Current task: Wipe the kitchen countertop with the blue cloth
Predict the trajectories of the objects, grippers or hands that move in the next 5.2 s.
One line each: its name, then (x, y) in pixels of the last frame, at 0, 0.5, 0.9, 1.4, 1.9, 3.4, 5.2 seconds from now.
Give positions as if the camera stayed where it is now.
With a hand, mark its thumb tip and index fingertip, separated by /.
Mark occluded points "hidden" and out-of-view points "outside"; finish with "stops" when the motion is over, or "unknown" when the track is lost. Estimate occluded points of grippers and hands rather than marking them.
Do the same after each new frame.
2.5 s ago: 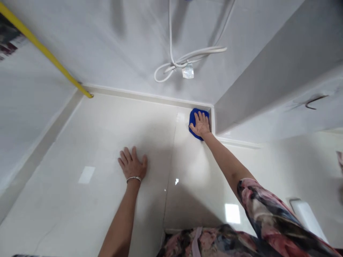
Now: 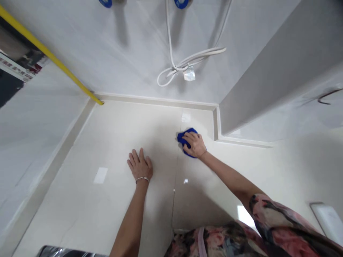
blue cloth: (189, 141) (187, 119) (186, 165) (186, 152) (191, 116) (274, 175) (273, 204)
left hand: (147, 157)/(140, 150) (147, 158)/(140, 150) (146, 157)/(140, 149) (147, 157)/(140, 149) (148, 158)/(141, 150) (178, 133)/(165, 128) unknown
right hand: (184, 145)/(181, 138) (180, 119)/(182, 114) (178, 170)/(175, 160) (179, 156)/(176, 148) (184, 116)/(186, 111) (266, 170)/(276, 164) (261, 200)/(271, 189)

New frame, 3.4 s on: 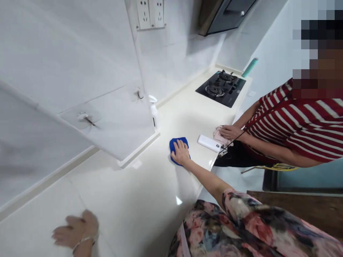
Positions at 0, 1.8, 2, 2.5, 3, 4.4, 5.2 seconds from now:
blue cloth: (179, 150) (191, 166) (194, 162) (161, 205) (173, 157) (111, 206) (91, 209)
right hand: (173, 152)/(174, 142) (185, 173)/(184, 160) (188, 168)/(188, 156) (162, 225)/(151, 210) (166, 161)/(167, 150) (114, 219)/(98, 217) (93, 224)/(78, 218)

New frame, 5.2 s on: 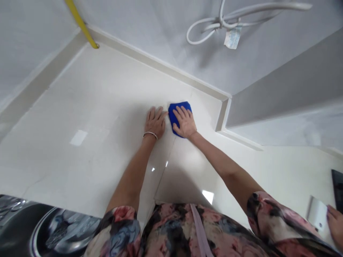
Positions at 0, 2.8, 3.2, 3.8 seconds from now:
blue cloth: (180, 117) (267, 197) (234, 156) (183, 153)
right hand: (174, 125)/(173, 111) (266, 189)/(273, 188) (228, 153)/(235, 148) (207, 167)/(205, 157)

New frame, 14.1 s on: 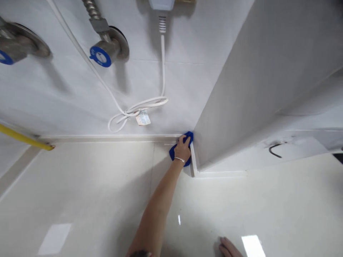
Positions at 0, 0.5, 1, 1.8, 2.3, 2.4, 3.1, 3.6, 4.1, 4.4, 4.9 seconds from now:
blue cloth: (182, 148) (180, 152) (182, 172) (184, 189) (195, 216) (196, 215) (202, 231) (250, 187) (239, 182) (215, 184) (227, 183)
left hand: (185, 147)/(189, 138) (182, 151)/(190, 142) (186, 170)/(194, 161) (190, 191)/(200, 186) (194, 221)/(204, 201) (187, 216)/(192, 196) (158, 190)/(158, 176) (144, 183)/(135, 173) stops

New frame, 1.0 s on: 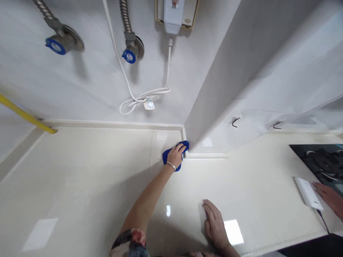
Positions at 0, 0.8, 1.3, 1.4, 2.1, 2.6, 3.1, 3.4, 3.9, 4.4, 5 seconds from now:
blue cloth: (175, 155) (177, 168) (185, 185) (186, 185) (190, 198) (228, 166) (220, 163) (201, 164) (211, 164) (210, 163) (197, 164)
left hand: (178, 153)/(186, 146) (181, 169)/(190, 166) (184, 189)/(192, 175) (179, 185)/(183, 172) (156, 167)/(155, 157) (143, 162)/(135, 155) stops
right hand: (210, 221)/(202, 206) (207, 217)/(201, 204) (206, 212)/(201, 199) (206, 205)/(203, 192) (189, 195)/(187, 184) (230, 164)/(237, 157) (216, 160)/(220, 152) (195, 160)/(202, 152) (210, 159)/(209, 154) (207, 158)/(210, 153) (191, 159)/(193, 155)

